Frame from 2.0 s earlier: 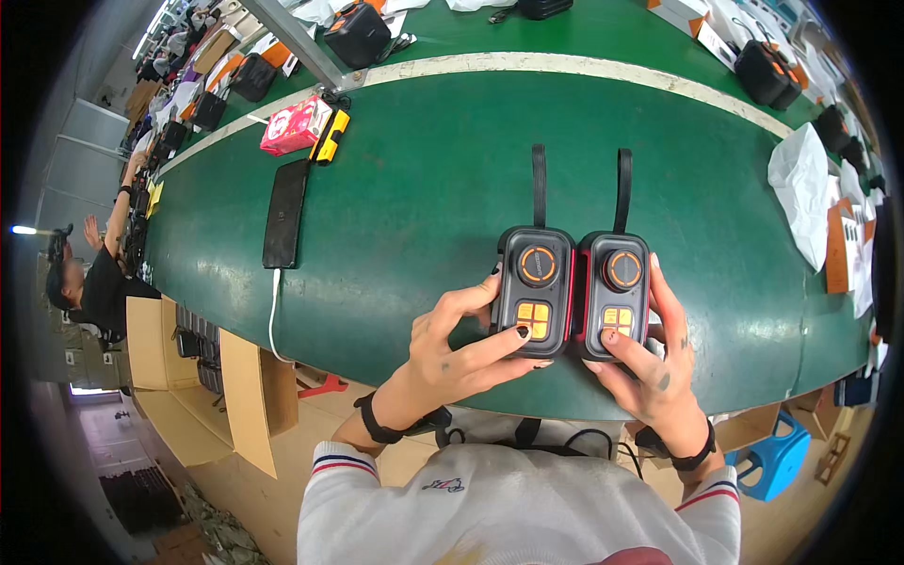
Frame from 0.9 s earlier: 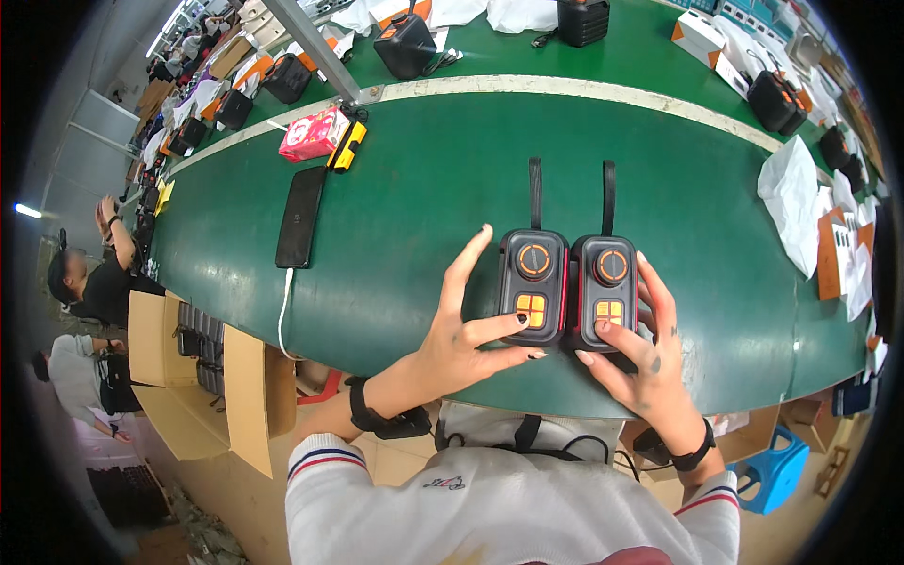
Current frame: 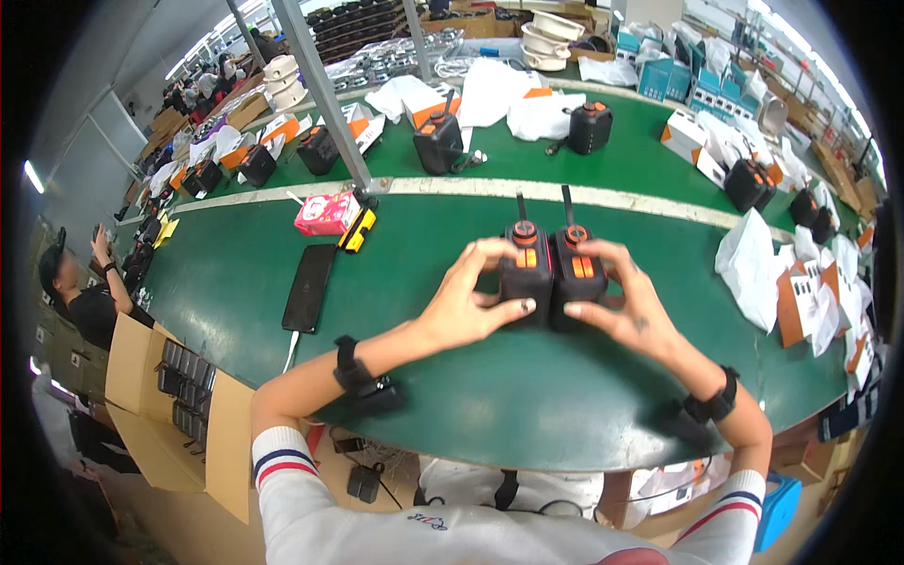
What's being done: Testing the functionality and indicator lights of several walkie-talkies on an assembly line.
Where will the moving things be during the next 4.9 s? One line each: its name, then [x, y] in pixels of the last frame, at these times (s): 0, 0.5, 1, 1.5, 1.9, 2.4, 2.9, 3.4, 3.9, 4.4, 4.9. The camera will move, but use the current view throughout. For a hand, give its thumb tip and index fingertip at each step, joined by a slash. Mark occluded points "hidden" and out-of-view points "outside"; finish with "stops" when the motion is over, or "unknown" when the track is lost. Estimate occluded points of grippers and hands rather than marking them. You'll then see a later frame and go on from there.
black walkie-talkie with orange buttons: [525, 275] [521, 138] [549, 149] stops
black walkie-talkie with orange buttons: [579, 277] [554, 137] [583, 153] stops
black walkie-talkie with orange buttons: [438, 143] [438, 143] [463, 130] [473, 250] [510, 333] [525, 344] [532, 326] [530, 340] stops
black walkie-talkie with orange buttons: [589, 127] [589, 127] [613, 133] [610, 228] [573, 347] [581, 350] [587, 339] [586, 357] stops
left hand: [527, 310]/[514, 256] [528, 166]/[525, 119] [465, 129]/[449, 107] [504, 253]/[492, 219] [540, 343]/[529, 302] [517, 365]/[520, 335] [516, 380]/[529, 346] [509, 401]/[526, 371] [512, 400]/[530, 372] [513, 400]/[529, 373] [508, 401]/[522, 369]
right hand: [573, 314]/[579, 252] [557, 166]/[554, 130] [635, 149]/[618, 108] [607, 233]/[637, 192] [571, 364]/[600, 320] [576, 381]/[595, 352] [570, 395]/[582, 362] [568, 410]/[585, 380] [566, 413]/[584, 385] [568, 416]/[581, 387] [568, 410]/[578, 378]

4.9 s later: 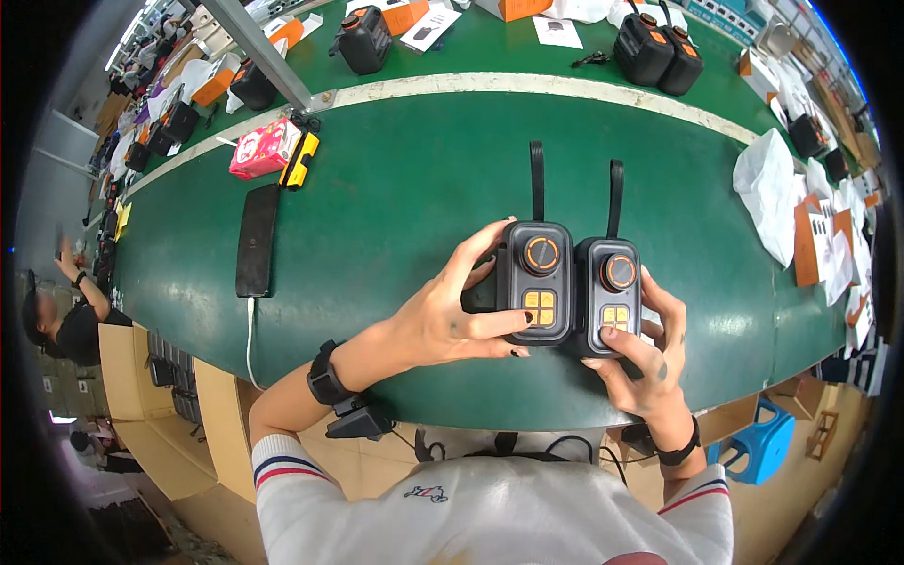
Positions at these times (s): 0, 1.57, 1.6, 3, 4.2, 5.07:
black walkie-talkie with orange buttons: [537, 281] [539, 287] [539, 287] [555, 291] stops
black walkie-talkie with orange buttons: [364, 40] [364, 40] [364, 40] [429, 35] [471, 262] [473, 270]
left hand: [512, 357]/[527, 322] [521, 354]/[548, 310] [520, 354]/[548, 310] outside/[400, 1] [461, 292]/[477, 202] unknown
right hand: [582, 358]/[599, 328] [586, 351]/[624, 306] [587, 351]/[625, 306] [647, 347]/[673, 300] [647, 351]/[662, 310] [649, 348]/[666, 301]

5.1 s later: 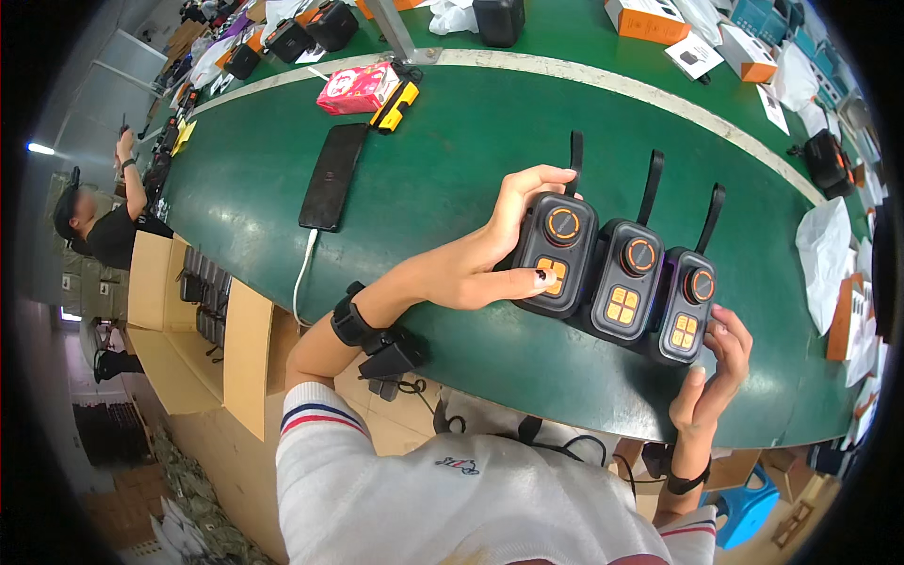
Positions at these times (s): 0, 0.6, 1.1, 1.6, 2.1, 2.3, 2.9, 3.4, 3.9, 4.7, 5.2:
black walkie-talkie with orange buttons: [685, 305] [686, 304] [686, 304] [684, 303] [689, 303] [709, 308] stops
black walkie-talkie with orange buttons: [556, 248] [555, 252] [554, 253] [552, 251] [557, 256] [582, 275] [577, 270] stops
black walkie-talkie with orange buttons: [499, 18] [499, 18] [499, 18] [499, 18] [499, 18] [499, 18] [616, 15] [479, 228] [495, 243] [482, 254] [482, 254]
right hand: [692, 366]/[717, 326] [693, 363]/[717, 324] [691, 363]/[717, 324] [689, 362]/[714, 324] [699, 362]/[717, 322] [721, 362]/[733, 320] [726, 366]/[742, 324] [646, 389]/[665, 343] [618, 374]/[648, 323] [632, 397]/[678, 369] [657, 391]/[688, 371]

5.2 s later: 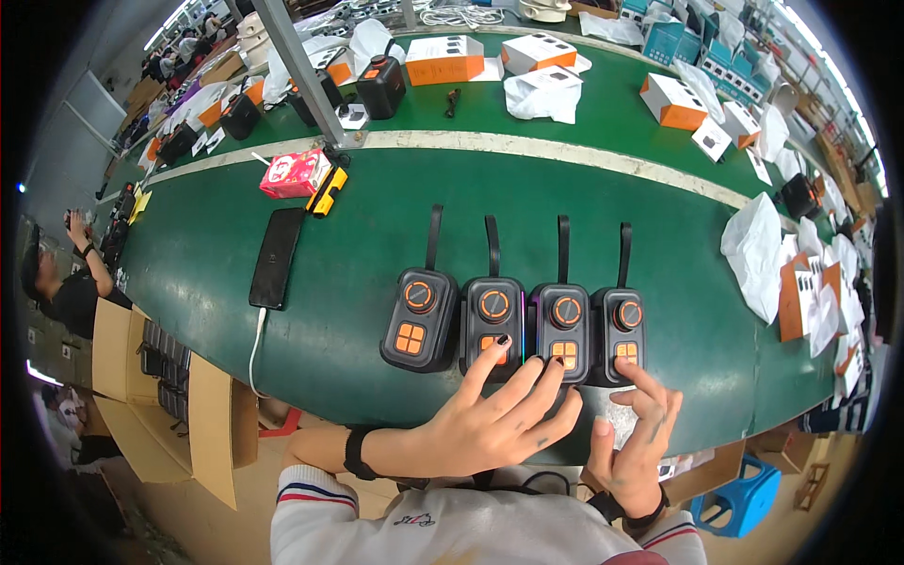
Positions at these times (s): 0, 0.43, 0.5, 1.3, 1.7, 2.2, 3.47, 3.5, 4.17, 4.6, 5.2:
black walkie-talkie with orange buttons: [561, 332] [561, 332] [561, 332] [584, 268] [535, 87] [609, 109] stops
black walkie-talkie with orange buttons: [620, 335] [620, 335] [620, 335] [630, 267] [569, 85] [594, 104] stops
black walkie-talkie with orange buttons: [314, 99] [314, 99] [314, 99] [314, 99] [314, 99] [347, 95] [394, 312] [395, 312] [436, 320] stops
left hand: [535, 399]/[563, 399] [538, 405]/[558, 400] [534, 404]/[555, 401] [570, 301]/[639, 211] [545, 118]/[572, 58] [358, 107]/[356, 68] [429, 358]/[400, 285] [432, 362]/[403, 291] [423, 387]/[444, 348] [414, 388]/[454, 352] [417, 395]/[453, 354]
right hand: [594, 417]/[620, 394] [603, 415]/[624, 398] [606, 413]/[624, 398] [607, 321]/[615, 219] [568, 120]/[565, 65] [450, 128]/[444, 68] [575, 382]/[587, 318] [571, 387]/[587, 325] [527, 411]/[553, 356] [556, 417]/[574, 371] [573, 407]/[584, 379]

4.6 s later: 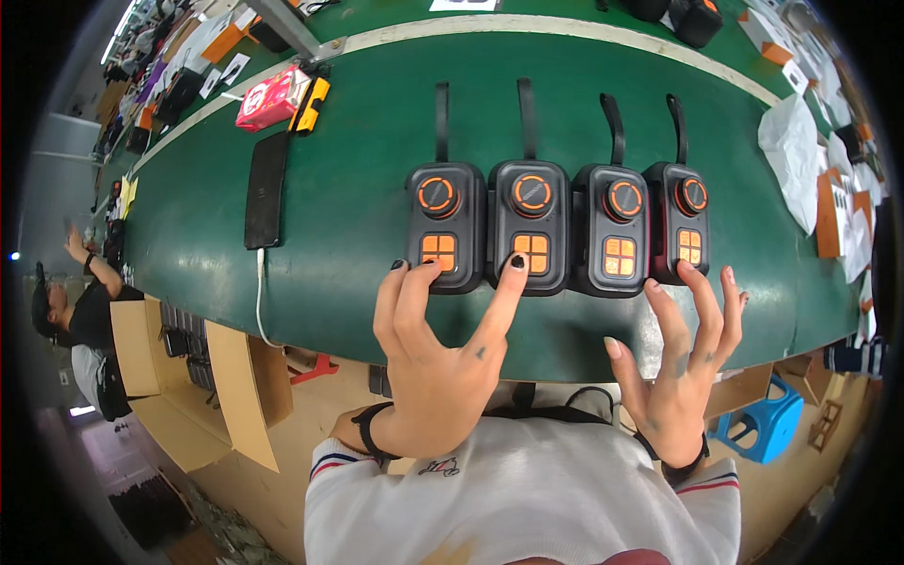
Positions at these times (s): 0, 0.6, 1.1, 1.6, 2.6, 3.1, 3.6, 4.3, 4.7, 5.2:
left hand: [468, 317]/[518, 270] [473, 326]/[517, 273] [478, 321]/[533, 274] [491, 320]/[545, 266] [477, 333]/[558, 280] [494, 325]/[548, 274] [487, 320]/[496, 255] [465, 334]/[494, 284] [498, 335]/[538, 274] [532, 325]/[577, 262]
right hand: [629, 339]/[655, 286] [646, 326]/[664, 296] [661, 320]/[679, 310] [654, 317]/[674, 293] [657, 322]/[669, 311] [658, 316]/[688, 274] [622, 320]/[656, 263] [650, 326]/[663, 281] [688, 308]/[713, 256] [687, 306]/[709, 259]

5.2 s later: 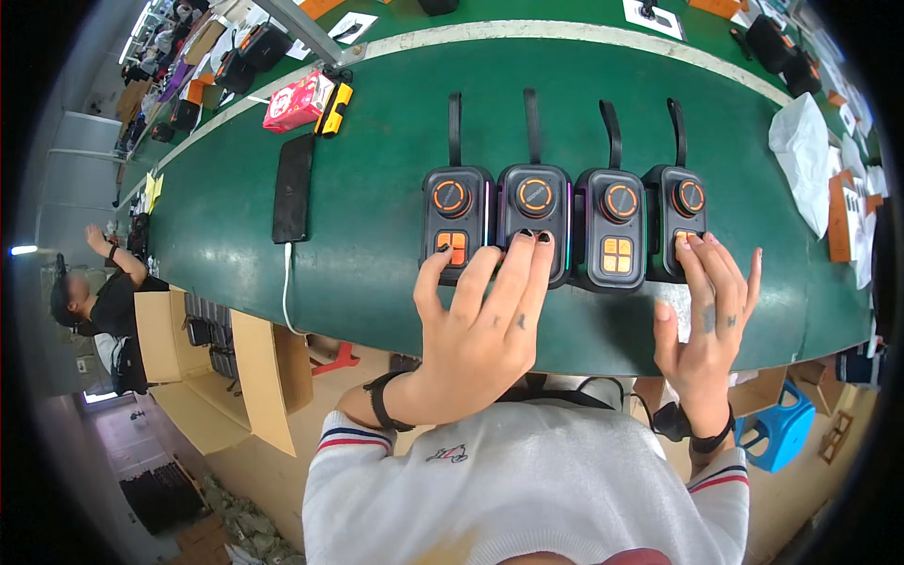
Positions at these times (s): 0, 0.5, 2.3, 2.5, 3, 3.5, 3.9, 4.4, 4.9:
left hand: [500, 309]/[537, 248] [496, 321]/[532, 273] [491, 315]/[524, 273] stops
right hand: [661, 294]/[685, 245] [683, 309]/[693, 263] [598, 327]/[616, 270] [599, 327]/[615, 274] [597, 327]/[611, 272] [599, 326]/[613, 274] [613, 325]/[620, 270] stops

